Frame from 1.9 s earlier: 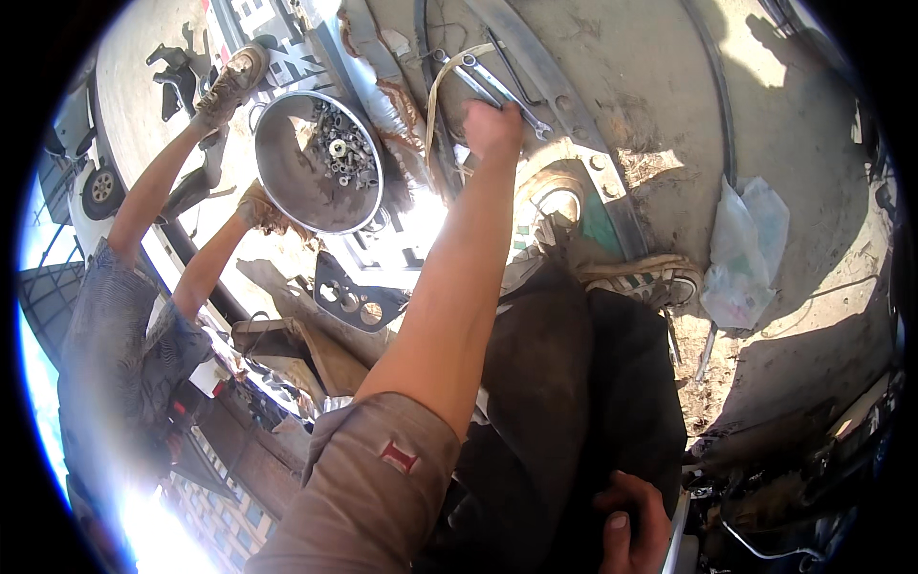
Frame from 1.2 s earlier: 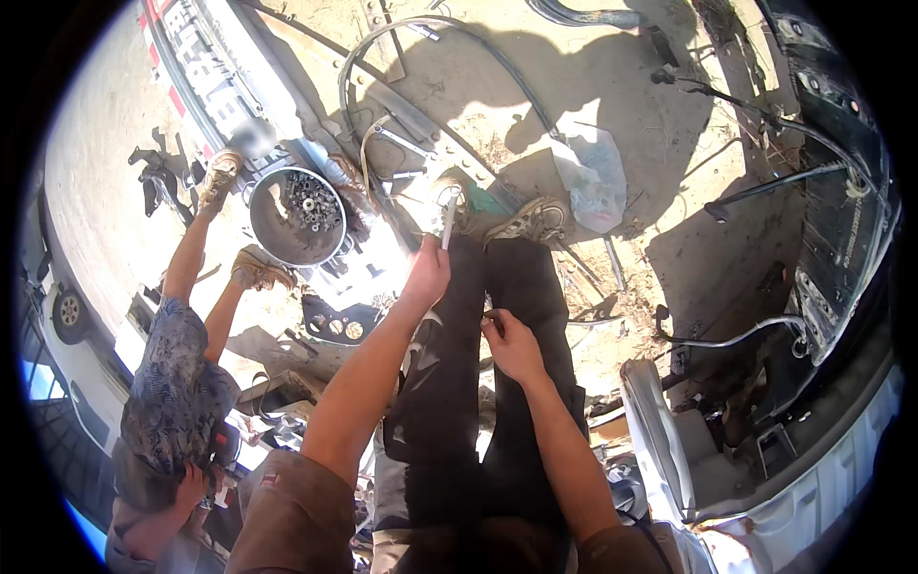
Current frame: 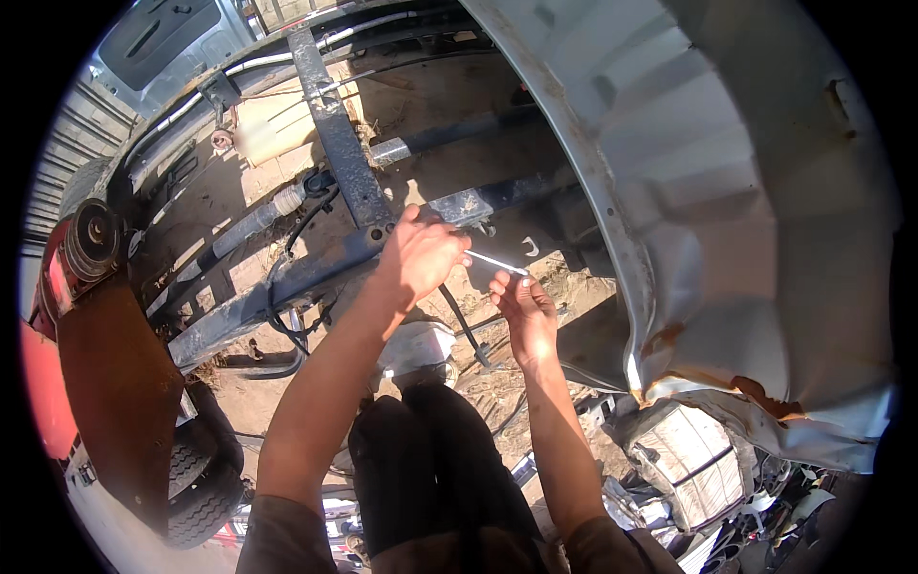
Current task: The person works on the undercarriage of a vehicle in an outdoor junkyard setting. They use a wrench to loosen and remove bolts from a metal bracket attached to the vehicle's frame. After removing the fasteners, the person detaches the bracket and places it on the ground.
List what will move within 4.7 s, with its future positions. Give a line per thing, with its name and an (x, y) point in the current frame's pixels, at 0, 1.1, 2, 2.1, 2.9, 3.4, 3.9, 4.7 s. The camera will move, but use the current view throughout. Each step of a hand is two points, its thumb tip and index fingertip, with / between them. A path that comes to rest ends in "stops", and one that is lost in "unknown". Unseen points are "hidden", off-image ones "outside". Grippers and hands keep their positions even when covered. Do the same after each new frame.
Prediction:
silver open-end wrench: (485, 258) (508, 228) (509, 232) (508, 234) (509, 237) (564, 246) (545, 314) (495, 278)
left hand: (460, 257)/(457, 253) (481, 221)/(484, 217) (502, 234)/(482, 218) (500, 239)/(477, 227) (497, 243)/(472, 227) (550, 263)/(523, 243) (561, 295)/(558, 302) (565, 249)/(557, 260)
right hand: (522, 276)/(511, 270) (535, 257)/(524, 250) (539, 256)/(529, 251) (541, 253)/(534, 245) (467, 218)/(460, 193) (468, 230)/(469, 211) (530, 328)/(497, 341) (477, 329)/(456, 311)

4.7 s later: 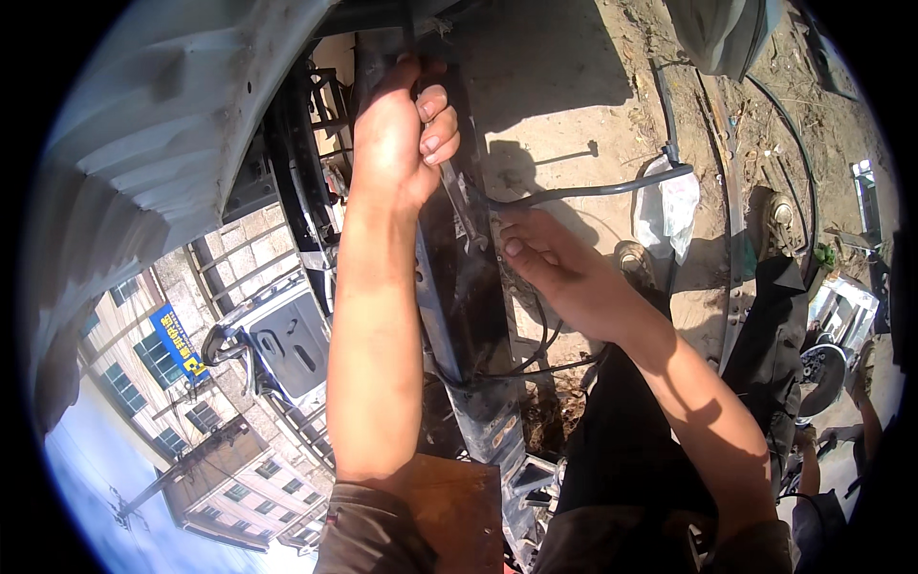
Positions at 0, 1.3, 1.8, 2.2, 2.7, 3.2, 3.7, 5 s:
silver open-end wrench: (450, 181) (428, 179) (461, 183) (519, 130) (547, 165) (524, 179) (560, 152) (416, 159)
left hand: (410, 63)/(437, 69) (415, 51)/(434, 83) (435, 46)/(448, 85) (446, 25)/(469, 40) (448, 25)/(487, 41) (426, 37)/(445, 54) (509, 33)/(528, 52) (381, 60)/(369, 23)
right hand: (521, 234)/(506, 236) (458, 115)/(442, 139) (481, 186)/(467, 202) (540, 186)/(535, 200) (601, 151)/(582, 169) (617, 156)/(604, 160) (572, 204)/(557, 204) (569, 170)/(558, 176)

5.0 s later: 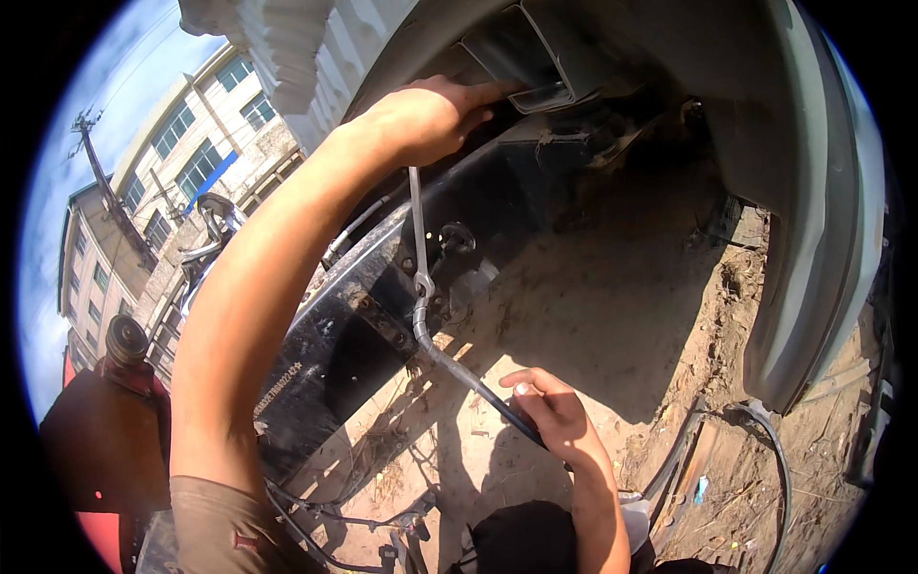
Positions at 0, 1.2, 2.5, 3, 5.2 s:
silver open-end wrench: (417, 215) (419, 237) (475, 261) (413, 533) (691, 535)
left hand: (482, 114)/(507, 91) (491, 93)/(454, 112) (492, 121)/(477, 129) (478, 115)/(516, 86) unknown
right hand: (519, 388)/(505, 387) (532, 368)/(515, 376) (620, 292)/(508, 269) (440, 526)/(435, 521) (725, 514)/(723, 518)

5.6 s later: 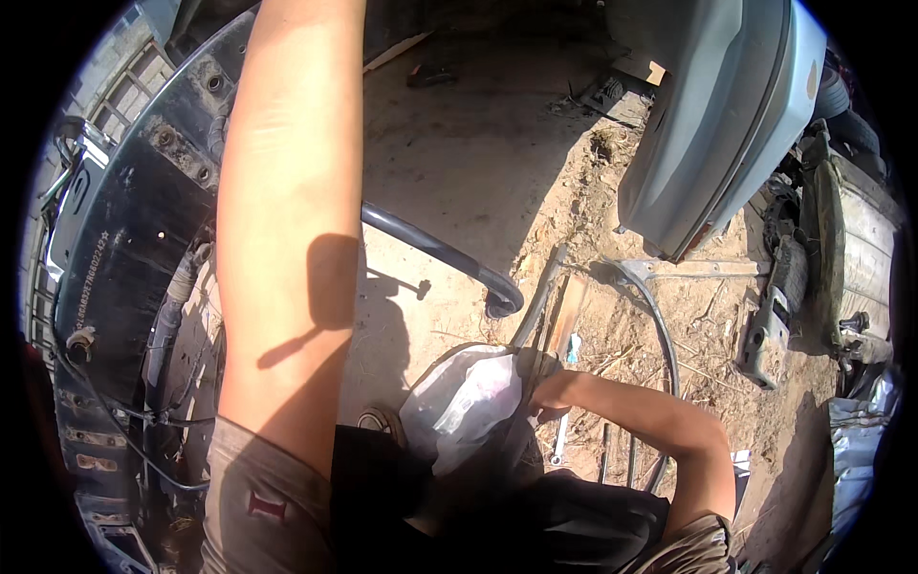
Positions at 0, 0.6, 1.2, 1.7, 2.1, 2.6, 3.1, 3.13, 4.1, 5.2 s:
right hand: (540, 424)/(532, 417) (558, 379)/(560, 376) unknown

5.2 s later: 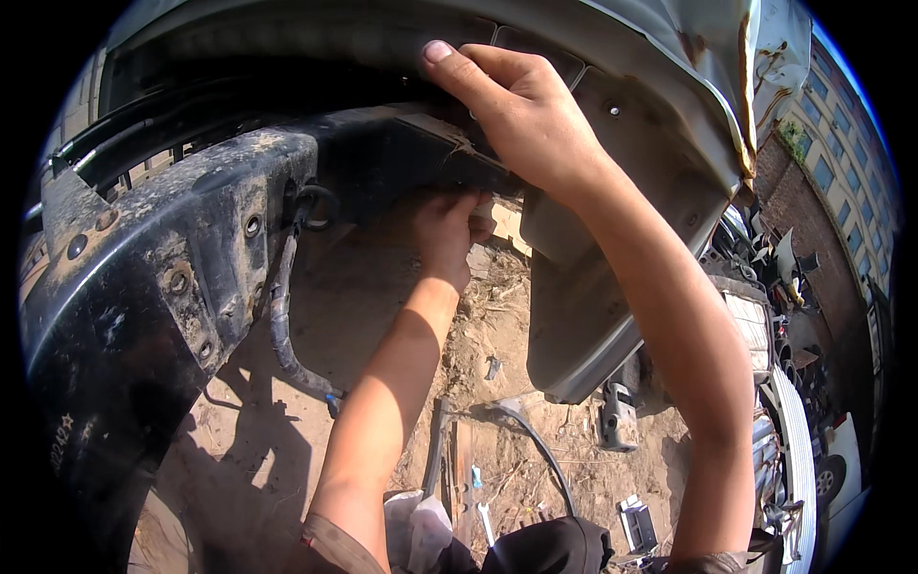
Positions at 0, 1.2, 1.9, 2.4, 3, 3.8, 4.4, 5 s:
dull steel combination wrench: (466, 75) (538, 98) (465, 71) (488, 92) (519, 123) (557, 119) (551, 116) (481, 86)
left hand: (473, 189)/(476, 191) (478, 189)/(484, 188) (485, 187)/(490, 185) (485, 188)/(489, 187) (479, 191)/(483, 189) (482, 181)/(497, 181) (479, 181)/(495, 185) (480, 184)/(499, 191)
right hand: (435, 63)/(443, 95) (563, 27)/(564, 99) outside/(427, 57) (352, 17)/(378, 68) (546, 63)/(579, 131) (614, 89)/(620, 148) (623, 80)/(614, 144) (442, 1)/(460, 64)

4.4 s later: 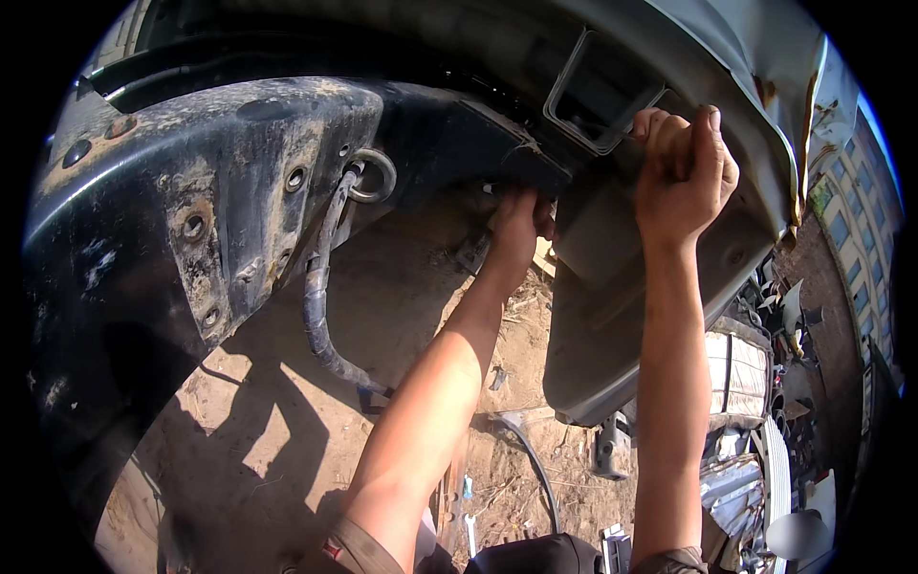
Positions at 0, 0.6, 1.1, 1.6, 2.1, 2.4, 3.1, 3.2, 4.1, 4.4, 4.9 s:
dull steel combination wrench: (634, 133) (578, 87) (561, 69) (573, 83) hidden hidden hidden hidden (634, 143) (636, 134) (639, 135)
left hand: (529, 188)/(544, 195) (530, 191)/(548, 201) (539, 190)/(546, 195) (536, 186)/(547, 202) (539, 182)/(550, 198) (535, 185)/(545, 198) (525, 182)/(538, 193) (530, 179)/(544, 191) (538, 211)/(542, 202) (524, 186)/(540, 196) (526, 189)/(544, 211)
right hand: (710, 114)/(689, 173) outside/(559, 60) outside/(520, 25) outside/(518, 22) (451, 0)/(469, 36) (446, 2)/(465, 36) (543, 36)/(582, 107) (568, 37)/(606, 116) (687, 120)/(665, 167) (700, 102)/(687, 159) (711, 106)/(696, 165)

